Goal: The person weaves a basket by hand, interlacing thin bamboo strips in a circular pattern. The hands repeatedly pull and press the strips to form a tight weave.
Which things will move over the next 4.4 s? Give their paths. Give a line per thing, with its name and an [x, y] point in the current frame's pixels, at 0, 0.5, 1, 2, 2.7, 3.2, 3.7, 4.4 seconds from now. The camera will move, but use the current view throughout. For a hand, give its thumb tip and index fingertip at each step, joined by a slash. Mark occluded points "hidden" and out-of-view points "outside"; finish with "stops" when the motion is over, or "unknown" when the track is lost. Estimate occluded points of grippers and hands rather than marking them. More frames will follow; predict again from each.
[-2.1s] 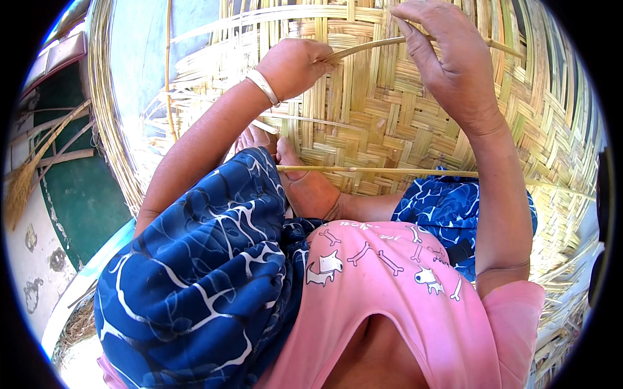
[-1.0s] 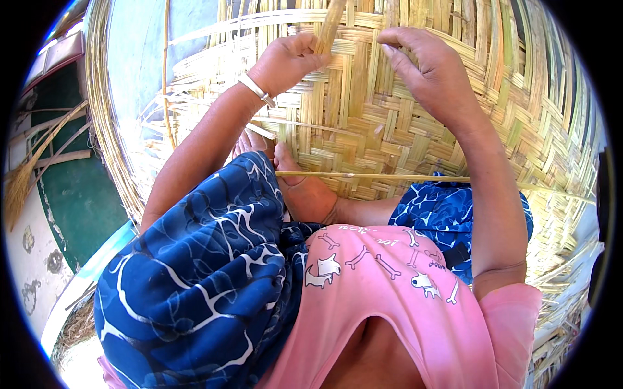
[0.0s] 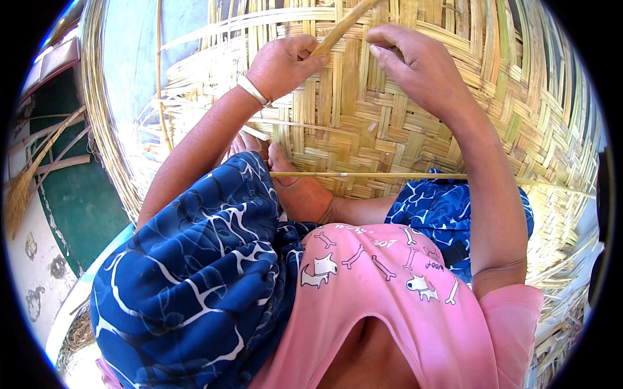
wide tan bamboo strip: [350, 19] [350, 20] [349, 19] [386, 28] [381, 14] outside outside outside
left hand: [325, 61]/[312, 56] [328, 60]/[310, 59] [326, 59]/[311, 59] [358, 94]/[356, 106] [337, 119]/[336, 136] [290, 125]/[300, 125] [277, 131]/[291, 130] [272, 130]/[285, 130]
right hand: [379, 49]/[375, 41] [380, 51]/[376, 38] [378, 49]/[375, 42] [373, 38]/[372, 45] [336, 92]/[341, 95] [321, 37]/[327, 38] outside outside

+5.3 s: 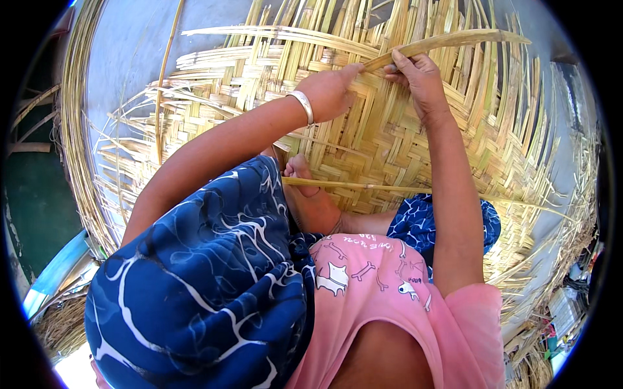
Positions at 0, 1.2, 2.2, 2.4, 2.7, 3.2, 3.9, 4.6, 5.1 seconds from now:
wide tan bamboo strip: [440, 41] [394, 30] [392, 14] [391, 16] hidden hidden hidden hidden hidden
pale split bamboo strip: [287, 33] [280, 33] [273, 28] [272, 28] [266, 40] [257, 20] [270, 1] outside [233, 46]
left hand: [350, 94]/[355, 72] [316, 48]/[318, 47] [244, 23]/[249, 28] [256, 22]/[261, 25] [255, 37]/[264, 38] [285, 27]/[295, 25] [342, 27]/[326, 27] outside [276, 36]/[279, 30]
right hand: [396, 52]/[391, 53] [362, 54]/[374, 58] [392, 28]/[387, 27] [384, 39]/[384, 37] [355, 54]/[354, 38] [345, 48]/[356, 48] [360, 38]/[370, 45] [350, 44]/[351, 37] [352, 45]/[351, 45]

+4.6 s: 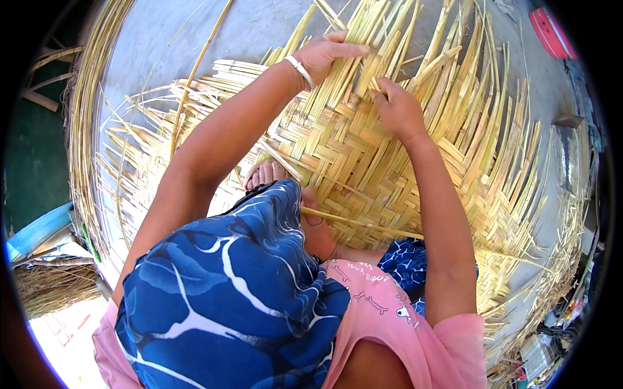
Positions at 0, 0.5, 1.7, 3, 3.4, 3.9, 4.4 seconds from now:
pale split bamboo strip: [333, 19] [266, 67] [263, 68] [270, 41] [263, 63] [271, 60] [264, 58]
left hand: [365, 49]/[370, 46] [310, 70]/[313, 64] [313, 50]/[314, 45] [297, 54]/[299, 51] [283, 65]/[284, 65] [330, 56]/[320, 43] [322, 54]/[316, 47]
right hand: [375, 94]/[376, 86] [376, 94]/[376, 94] [326, 67]/[331, 65] [326, 72]/[329, 68] [329, 76]/[328, 68] [352, 71]/[353, 58] [347, 65]/[339, 62]

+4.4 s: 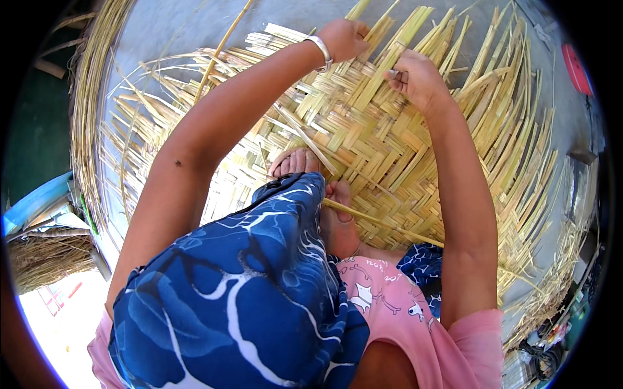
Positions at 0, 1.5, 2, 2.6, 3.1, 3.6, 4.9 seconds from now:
pale split bamboo strip: [304, 38] hidden [283, 43] [283, 43] [276, 38] [286, 40] [293, 34]
left hand: [369, 45]/[363, 37] [363, 9]/outside [348, 34]/[346, 25] [358, 41]/[352, 30] [324, 61]/[316, 49] [325, 58]/[316, 49] [329, 51]/[322, 41]
right hand: [396, 62]/[388, 57] [383, 52]/[383, 47] [401, 57]/[401, 55] [367, 79]/[368, 72] [376, 59]/[382, 58] [379, 58]/[385, 61] [367, 73]/[371, 64]

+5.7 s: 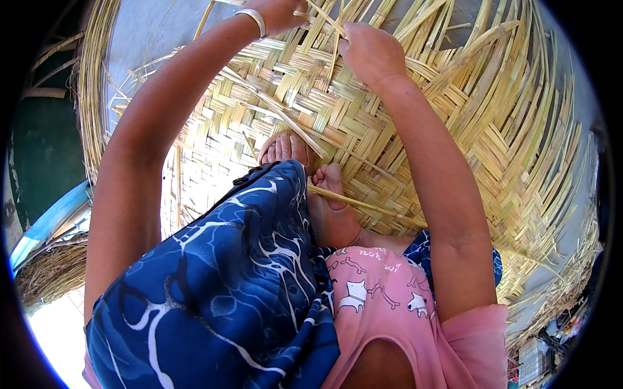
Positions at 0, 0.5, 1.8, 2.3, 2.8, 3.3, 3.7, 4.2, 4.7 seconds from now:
left hand: [304, 18]/[299, 11] [344, 20]/[344, 24] [327, 29]/[333, 36] [326, 39]/[334, 40] [327, 40]/[334, 39] [330, 38]/[333, 38] [332, 45]/[336, 41] [343, 56]/[338, 49] [319, 24]/[326, 23]

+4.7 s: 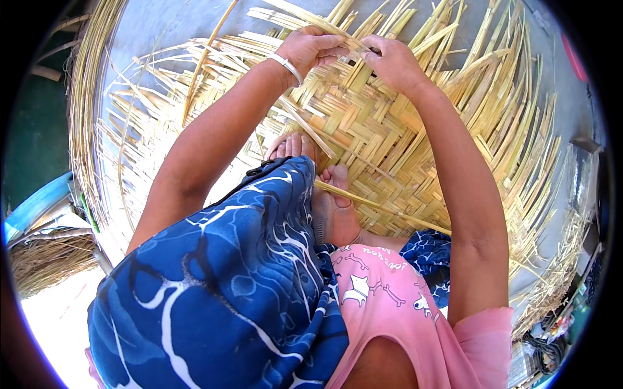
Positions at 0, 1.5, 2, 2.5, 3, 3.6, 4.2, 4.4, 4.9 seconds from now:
pair of thin yellow bamboo strips: hidden [350, 87] [350, 93] [356, 106] [360, 108] [338, 116] [429, 93] [416, 93] [402, 94]
left hand: [339, 36]/[343, 37] [324, 98]/[326, 86] [345, 116]/[346, 122] [351, 132]/[358, 136] [345, 89]/[357, 94] [325, 75]/[339, 81] [350, 136]/[358, 142] [349, 146]/[353, 149] [345, 145]/[346, 150]
right hand: [364, 54]/[363, 45] [360, 130]/[353, 138] [360, 150]/[348, 160] [373, 181]/[357, 187] [372, 197]/[360, 204] [353, 213]/[345, 217] [367, 148]/[365, 151] [369, 122]/[367, 129] [362, 121]/[360, 125]

